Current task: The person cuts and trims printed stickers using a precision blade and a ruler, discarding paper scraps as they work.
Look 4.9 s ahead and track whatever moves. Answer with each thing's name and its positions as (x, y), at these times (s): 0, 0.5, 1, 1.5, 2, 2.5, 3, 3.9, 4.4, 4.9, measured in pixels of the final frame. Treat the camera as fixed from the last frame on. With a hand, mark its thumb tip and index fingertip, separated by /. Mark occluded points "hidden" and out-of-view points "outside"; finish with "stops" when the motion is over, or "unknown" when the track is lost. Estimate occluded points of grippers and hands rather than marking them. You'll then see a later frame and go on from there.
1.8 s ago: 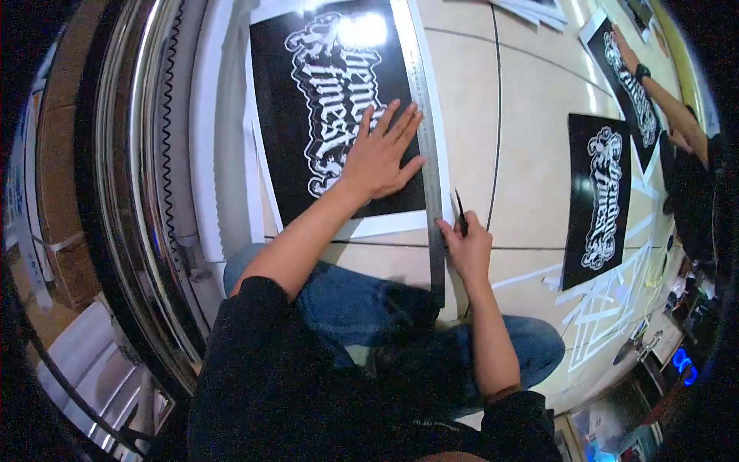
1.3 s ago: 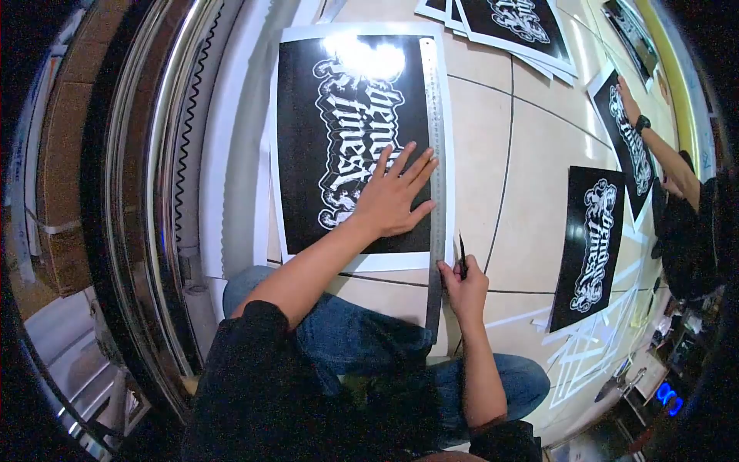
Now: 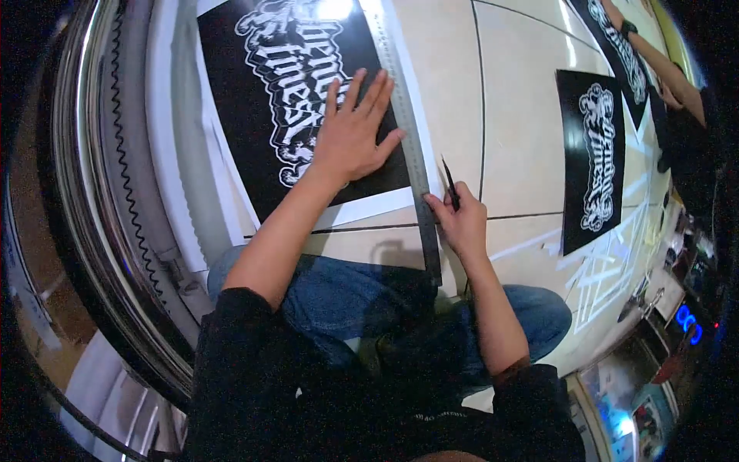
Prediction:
long steel ruler: (405, 115) (407, 123) (409, 124) (410, 123) (403, 99) (403, 94) (400, 95) (403, 105) stops

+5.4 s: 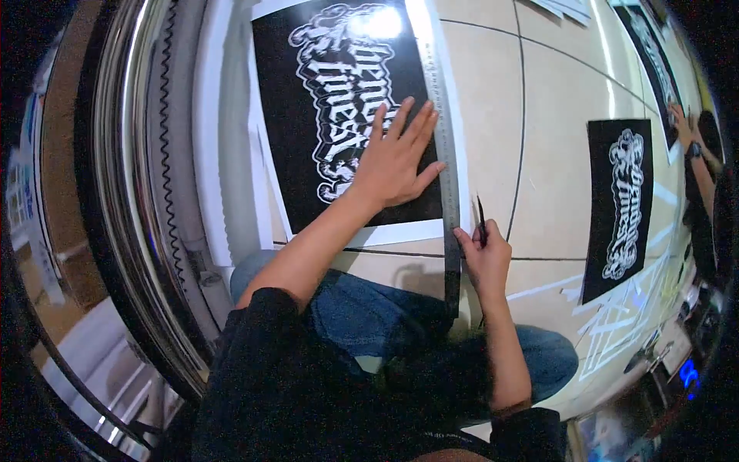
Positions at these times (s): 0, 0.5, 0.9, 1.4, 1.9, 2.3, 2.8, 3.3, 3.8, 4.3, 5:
long steel ruler: (445, 139) (447, 130) (447, 133) (446, 134) (447, 137) (444, 141) (442, 153) (447, 161) stops
black precision knife: (482, 222) (482, 220) (482, 221) (483, 220) (482, 220) (481, 221) (477, 218) (478, 218) (469, 123) (443, 67) (444, 83)
right hand: (455, 231)/(478, 240) (457, 231)/(478, 241) (458, 230)/(478, 242) (458, 231)/(479, 241) (459, 230)/(480, 241) (459, 229)/(479, 240) (459, 232)/(477, 234) (459, 235)/(478, 233) (467, 149)/(476, 111) (433, 96)/(451, 60) (436, 102)/(451, 73)

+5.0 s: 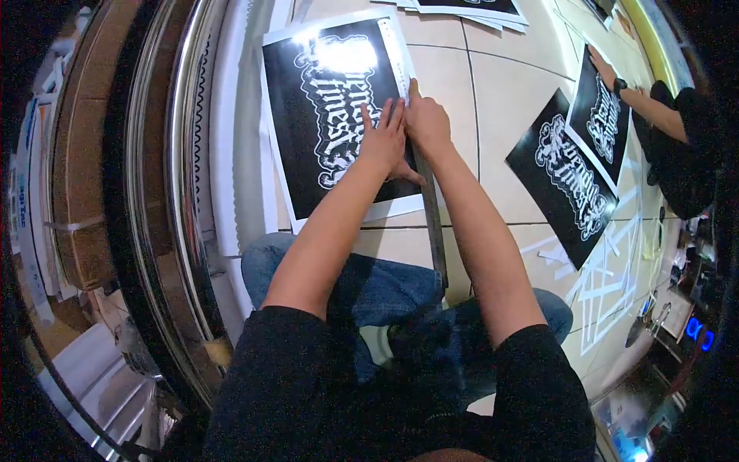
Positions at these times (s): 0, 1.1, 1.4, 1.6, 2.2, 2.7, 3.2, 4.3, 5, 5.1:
long steel ruler: (418, 144) (418, 144) (418, 144) (418, 144) (420, 162) (403, 113) (418, 125) (419, 129) (420, 107) (420, 105)
black precision knife: (411, 90) (440, 223) (446, 231) (469, 182) (483, 188) (476, 194) (479, 197) (471, 178) (469, 165) (462, 166)
right hand: (407, 103)/(416, 83) (443, 248)/(445, 215) (441, 249)/(458, 220) (441, 198)/(480, 178) (459, 202)/(489, 185) (455, 208)/(487, 189) (451, 218)/(487, 193) (444, 201)/(480, 176) (441, 182)/(474, 161) (437, 181)/(472, 157)

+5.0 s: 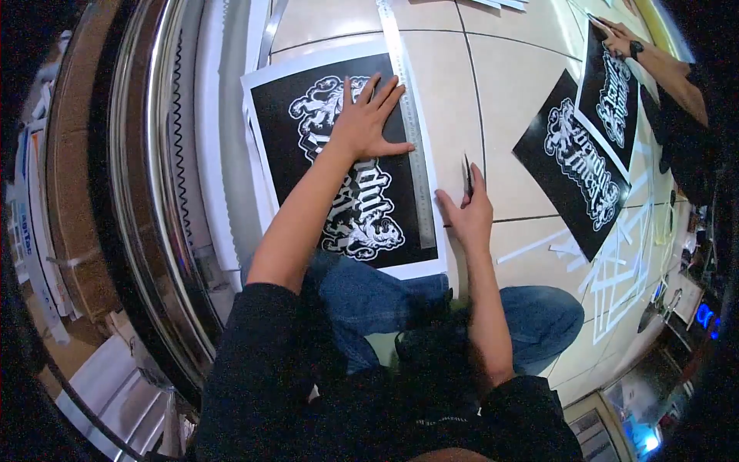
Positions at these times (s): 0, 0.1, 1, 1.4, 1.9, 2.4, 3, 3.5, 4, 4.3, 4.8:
long steel ruler: (410, 115) (410, 113) (406, 105) (402, 94) (399, 95) (398, 95) (404, 94) (406, 108) stops
black precision knife: (468, 176) (461, 178) (459, 176) (459, 176) (458, 177) (458, 178) (459, 175) (459, 171) (442, 101) (401, 47) (396, 53)
left hand: (410, 148)/(399, 86) (411, 149)/(398, 85) (411, 142)/(393, 80) (408, 129)/(394, 81) (405, 127)/(390, 80) (406, 127)/(391, 81) (404, 124)/(392, 80) (403, 128)/(385, 54) (403, 127)/(382, 52) (401, 125)/(384, 52) (394, 117)/(386, 52)
right hand: (439, 198)/(473, 169) (434, 198)/(471, 166) (429, 200)/(466, 167) (427, 199)/(466, 166) (427, 199)/(466, 164) (428, 199)/(466, 163) (429, 199)/(468, 167) (431, 201)/(469, 168) (441, 121)/(446, 91) (404, 62)/(405, 37) (396, 63)/(401, 44)

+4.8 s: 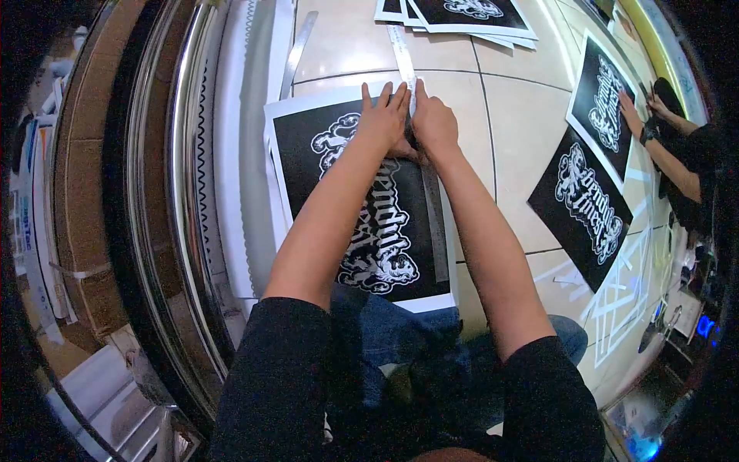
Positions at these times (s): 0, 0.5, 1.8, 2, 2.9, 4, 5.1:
black printed sticker sheet: (363, 199) (363, 199) (363, 199) (363, 199) (407, 181) (385, 162) (333, 180)
long steel ruler: (427, 164) (427, 164) (427, 164) (427, 164) (456, 184) (440, 182) (410, 180)
black precision knife: (417, 92) (419, 107) (540, 226) (513, 253) (482, 262) (440, 256) (462, 258)
long white paper strip: hidden hidden (513, 230) (521, 224) (547, 221) stops
left hand: (412, 155)/(407, 90) (411, 158)/(406, 91) (420, 166)/(405, 91) (423, 164)/(400, 97) (443, 238)/(426, 187) (290, 211)/(249, 191) (389, 239)/(394, 199)
right hand: (417, 103)/(422, 83) (422, 122)/(425, 96) (514, 247)/(533, 224) (497, 265)/(524, 250) (458, 288)/(489, 267) (420, 282)/(450, 257) (457, 272)/(461, 255)

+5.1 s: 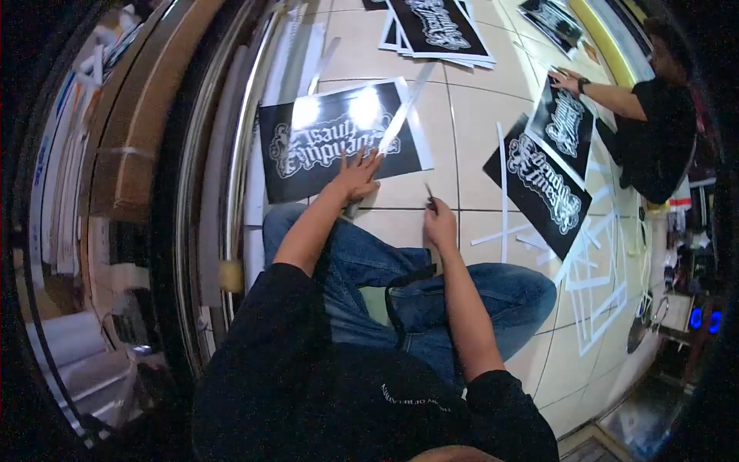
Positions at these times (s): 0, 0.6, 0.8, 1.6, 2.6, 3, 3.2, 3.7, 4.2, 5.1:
black printed sticker sheet: (341, 139) (333, 144) (334, 145) (338, 158) (326, 164) stops
long steel ruler: (393, 129) (386, 141) (396, 134) (404, 134) (396, 140) (399, 139) (399, 143) (400, 149) (398, 149) (388, 111)
black precision knife: (431, 199) (393, 202) (414, 200) (423, 208) (423, 196) (424, 190) stops
left hand: (376, 184)/(381, 156) (386, 190)/(381, 155) (369, 160)/(355, 135) (401, 143)/(395, 118) (390, 155)/(384, 125) (391, 148)/(386, 118) (391, 147)/(382, 118) unknown
right hand: (427, 209)/(431, 198) (388, 220)/(397, 193) (403, 216)/(421, 186) (417, 212)/(419, 197) (409, 201)/(423, 208) (410, 195)/(423, 205) stops

